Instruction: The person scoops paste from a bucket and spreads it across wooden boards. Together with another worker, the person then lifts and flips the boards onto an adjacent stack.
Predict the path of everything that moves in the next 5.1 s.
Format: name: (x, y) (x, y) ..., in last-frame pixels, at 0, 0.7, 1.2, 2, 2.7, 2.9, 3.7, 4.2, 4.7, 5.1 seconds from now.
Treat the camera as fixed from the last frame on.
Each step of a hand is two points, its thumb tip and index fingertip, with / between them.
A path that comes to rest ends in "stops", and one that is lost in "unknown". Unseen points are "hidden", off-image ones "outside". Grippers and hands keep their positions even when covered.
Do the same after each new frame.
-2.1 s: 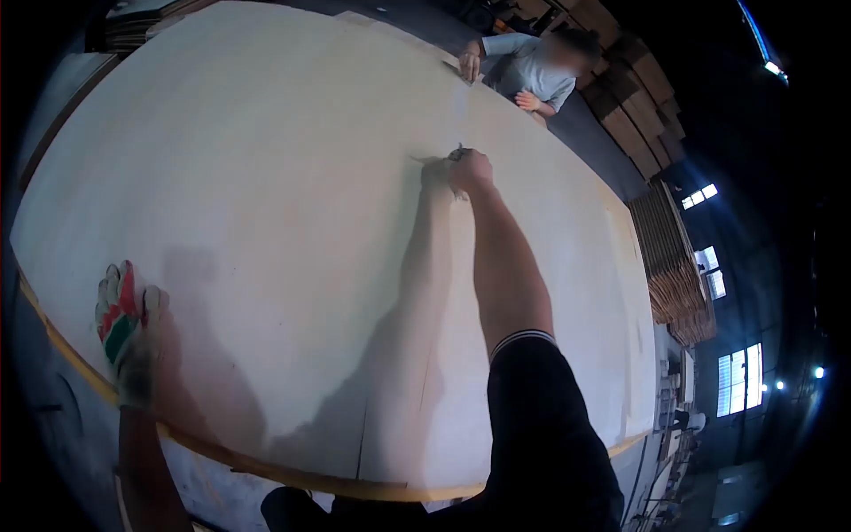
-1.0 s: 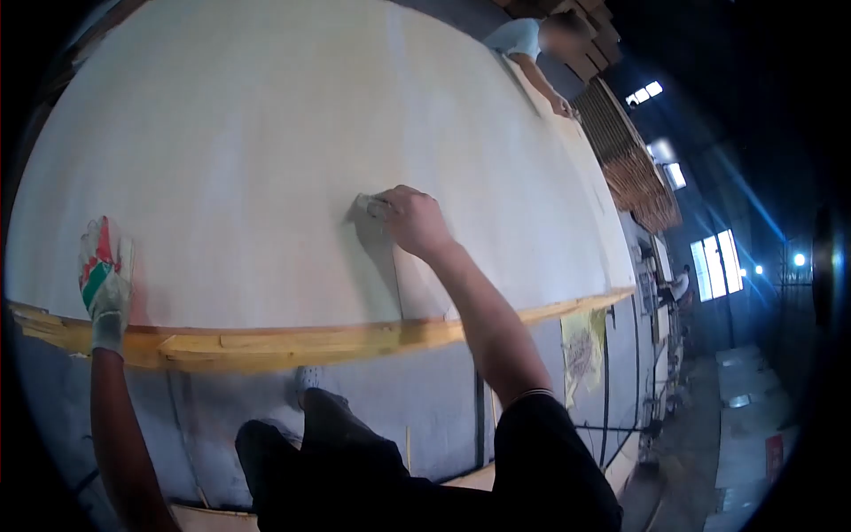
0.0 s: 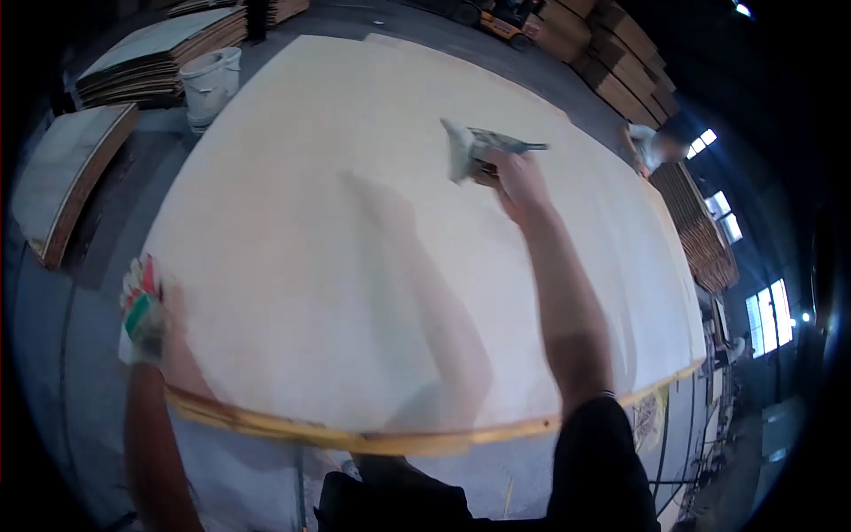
metal putty scraper: (479, 149) (293, 273) (257, 307) (122, 243) (178, 2) (201, 50) (336, 52) (345, 68) (409, 59) (451, 75)
plywood sheet with knots: hidden hidden hidden hidden (430, 69) (430, 69) (430, 69) (424, 75) (430, 75) (432, 140)
left hand: (165, 287)/(148, 260) (147, 251)/(130, 228) (127, 300)/(130, 280) (108, 207)/(117, 205) (110, 187)/(117, 184) (155, 121)/(155, 126) (311, 42)/(310, 49) (333, 61)/(331, 72) (371, 57)/(373, 56) (401, 72)/(403, 67)
right hand: (485, 152)/(475, 154) (316, 284)/(302, 270) (246, 316)/(249, 308) (120, 246)/(125, 239) (183, 0)/(181, 5) (187, 61)/(186, 64) (338, 50)/(336, 54) (344, 67)/(339, 67) (409, 58)/(409, 60) (450, 74)/(450, 76)

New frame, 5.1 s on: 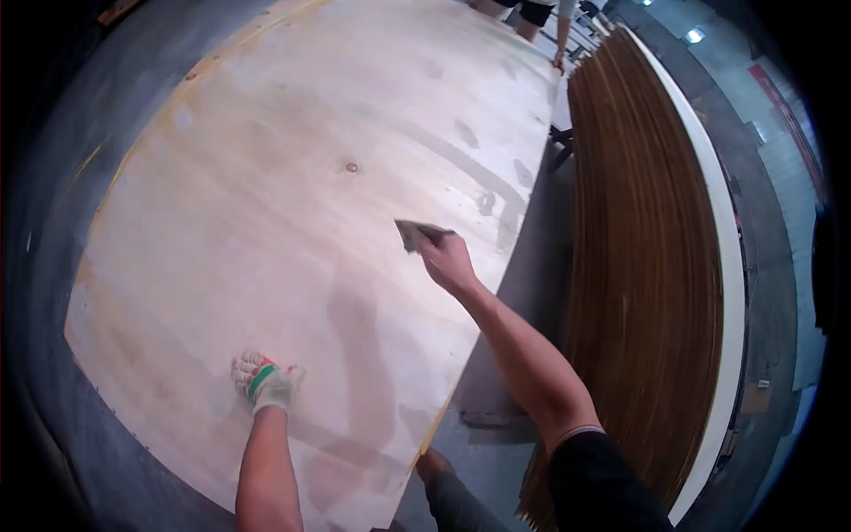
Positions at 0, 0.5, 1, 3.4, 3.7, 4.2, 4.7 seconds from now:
metal putty scraper: (418, 234) (348, 169) (435, 469) hidden hidden outside outside
plywood sheet with knots: (326, 226) (326, 226) (326, 226) hidden (790, 410) hidden (738, 458)
left hand: (294, 372)/(247, 354) (298, 370)/(245, 354) (263, 403)/(246, 381) unknown
right hand: (418, 239)/(413, 236) (344, 186)/(342, 175) (437, 469)/(430, 458) (477, 513)/(450, 511) outside outside outside

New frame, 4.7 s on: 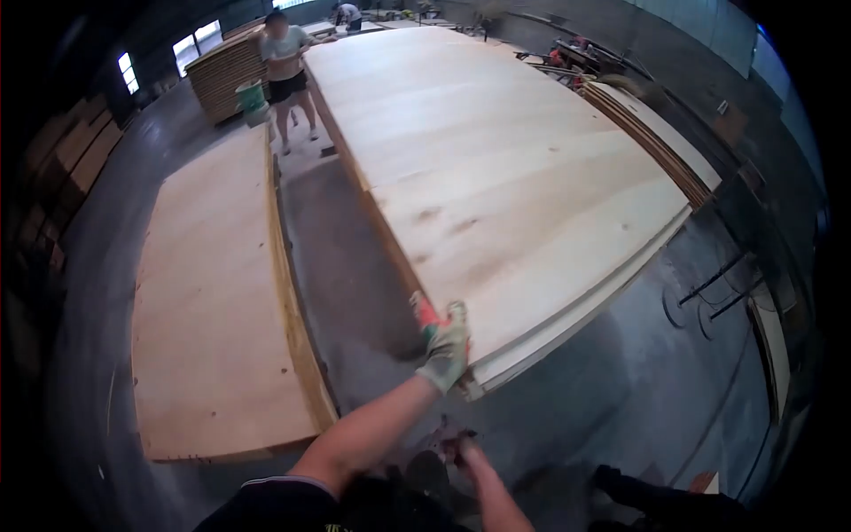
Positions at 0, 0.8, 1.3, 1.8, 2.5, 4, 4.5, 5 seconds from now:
metal putty scraper: (452, 446) outside hidden hidden outside outside stops
plywood sheet with knots: (485, 173) (524, 144) stops
left hand: (457, 301)/(429, 289) (341, 421)/(347, 412) outside outside outside stops
right hand: (458, 429)/(441, 436) outside outside outside outside outside outside outside

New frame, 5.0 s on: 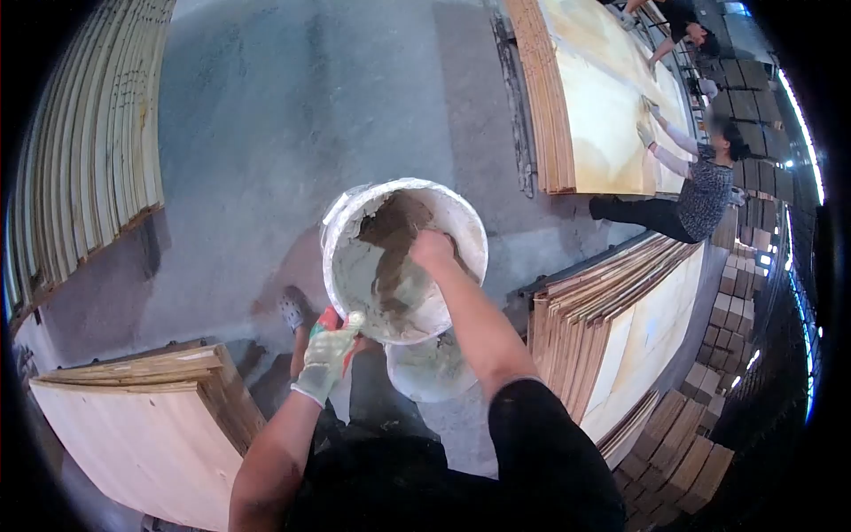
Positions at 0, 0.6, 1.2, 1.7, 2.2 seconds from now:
metal putty scraper: (416, 235) (390, 240) (406, 246) (350, 305) (296, 364)
white putty bucket: (406, 261) (408, 262) (416, 285) (367, 313) (367, 313)
left hand: (357, 320)/(349, 303) (357, 320)/(348, 301) (330, 336)/(337, 327) (278, 456)/(272, 452) (321, 461)/(323, 456)
right hand: (415, 246)/(420, 246) (403, 232)/(398, 235) (398, 253)/(404, 255) (388, 303)/(392, 293) (298, 367)/(289, 355)

